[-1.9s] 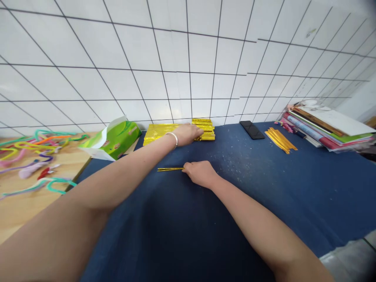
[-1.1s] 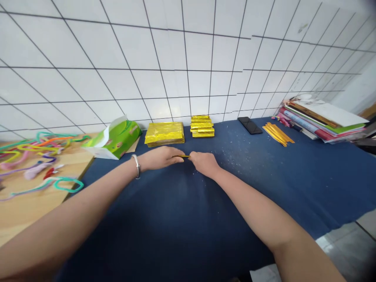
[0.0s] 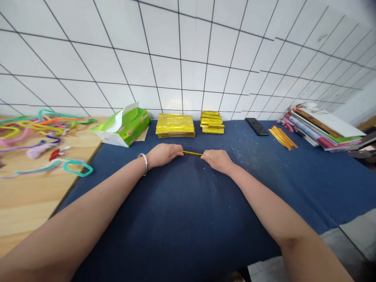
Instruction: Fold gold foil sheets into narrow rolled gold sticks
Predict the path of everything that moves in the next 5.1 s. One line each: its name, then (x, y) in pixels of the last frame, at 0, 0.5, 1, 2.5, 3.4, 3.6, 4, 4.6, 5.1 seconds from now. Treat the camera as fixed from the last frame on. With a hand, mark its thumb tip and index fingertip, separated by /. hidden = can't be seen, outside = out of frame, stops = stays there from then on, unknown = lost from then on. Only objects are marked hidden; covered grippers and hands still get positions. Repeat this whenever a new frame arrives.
left hand: (183, 154)/(178, 155) (183, 152)/(181, 152) (190, 158)/(188, 159) (189, 160)/(190, 161) (184, 154)/(189, 153) (183, 153)/(188, 153) (185, 152)/(188, 151) (181, 149)/(182, 152) (183, 150)/(179, 156)
right hand: (203, 157)/(206, 159) (202, 157)/(204, 155) (199, 157)/(200, 160) (198, 159)/(201, 160) (202, 153)/(199, 153) (203, 153)/(200, 152) (202, 152)/(203, 153) stops

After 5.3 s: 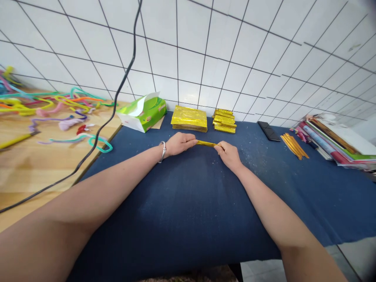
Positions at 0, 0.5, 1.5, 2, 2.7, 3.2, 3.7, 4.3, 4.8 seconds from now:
left hand: (197, 142)/(191, 147) (197, 139)/(189, 145) (202, 147)/(199, 150) (204, 147)/(202, 149) (205, 151)/(202, 152) (199, 147)/(201, 149) (198, 143)/(200, 145) (198, 143)/(190, 144) (201, 145)/(201, 140)
right hand: (217, 146)/(217, 150) (218, 146)/(222, 155) (209, 153)/(210, 152) (209, 151)/(210, 153) (210, 153)/(209, 153) (212, 151)/(208, 150) (215, 147)/(211, 145) (215, 148)/(218, 153) (216, 149)/(218, 152)

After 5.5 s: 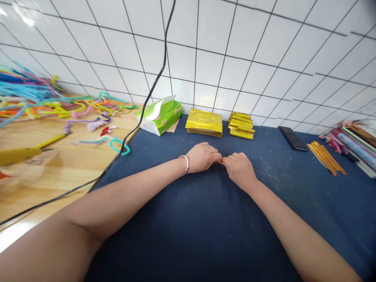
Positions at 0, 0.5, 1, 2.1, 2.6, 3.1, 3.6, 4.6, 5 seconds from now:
gold foil strip: (221, 161) (220, 157) (222, 151) (235, 152) (227, 157) stops
left hand: (218, 161)/(217, 161) (212, 155)/(216, 155) (205, 151)/(216, 150) (227, 165)/(224, 161) (227, 160)/(222, 160) (225, 154)/(223, 157) (228, 160)/(225, 159) (223, 157)/(228, 155) (223, 157)/(228, 155)
right hand: (223, 162)/(224, 165) (228, 161)/(223, 159) (232, 156)/(228, 154) (236, 153)/(233, 153) (228, 159)/(229, 154) (229, 158)/(234, 156) (227, 163)/(231, 155) stops

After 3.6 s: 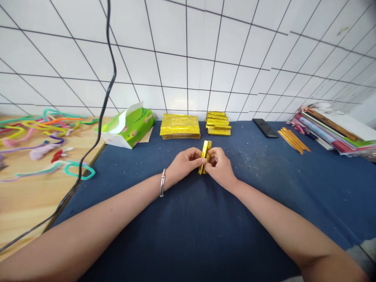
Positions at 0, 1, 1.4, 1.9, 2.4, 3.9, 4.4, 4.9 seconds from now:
gold foil strip: (205, 157) (204, 157) (204, 156) (203, 157) (202, 157) (197, 161) (196, 146) (198, 147)
left hand: (206, 160)/(204, 159) (202, 158)/(206, 155) (202, 157)/(207, 154) (202, 157)/(206, 156) (203, 158)/(203, 147) (194, 163)/(197, 154) (191, 149)/(189, 143) (195, 150)/(192, 146)
right hand: (207, 163)/(209, 154) (208, 162)/(210, 152) (208, 162)/(210, 152) (207, 162)/(208, 153) (205, 164)/(205, 154) (203, 170)/(200, 160) (214, 154)/(216, 146) (214, 152)/(216, 149)

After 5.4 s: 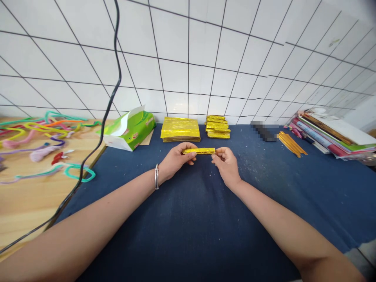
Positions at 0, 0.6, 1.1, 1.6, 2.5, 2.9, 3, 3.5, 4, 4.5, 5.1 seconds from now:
right hand: (214, 155)/(217, 153) (213, 154)/(213, 155) (213, 155)/(210, 154) (212, 156)/(209, 155) (211, 156)/(209, 155) (211, 157)/(208, 156) (211, 157)/(208, 156) (211, 155)/(209, 157) (211, 156)/(209, 157) (212, 155)/(211, 158) (212, 156)/(215, 149)

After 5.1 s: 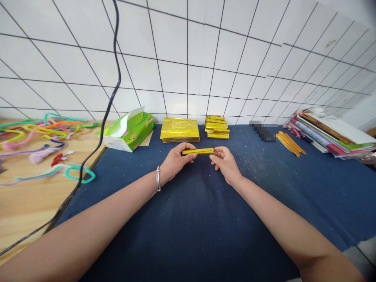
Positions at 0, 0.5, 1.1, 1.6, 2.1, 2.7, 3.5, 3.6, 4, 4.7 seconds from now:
gold foil strip: (198, 151) (198, 153) (199, 154) (198, 153) (198, 153) (196, 153) (204, 159) (205, 162) (197, 165) (199, 168)
left hand: (197, 155)/(196, 150) (196, 156)/(196, 151) (194, 157)/(194, 151) (194, 155)/(193, 151) (194, 155)/(192, 150) (198, 158)/(197, 148) (201, 166)/(203, 159) (202, 169)/(206, 163) (203, 172)/(207, 167) (200, 171)/(204, 170)
right hand: (212, 156)/(214, 149) (211, 157)/(210, 149) (211, 157)/(209, 152) (210, 158)/(209, 154) (211, 157)/(210, 154) (207, 162)/(204, 155) (206, 163)/(208, 148) (203, 167)/(204, 151) (201, 170)/(197, 161) (201, 171)/(197, 163)

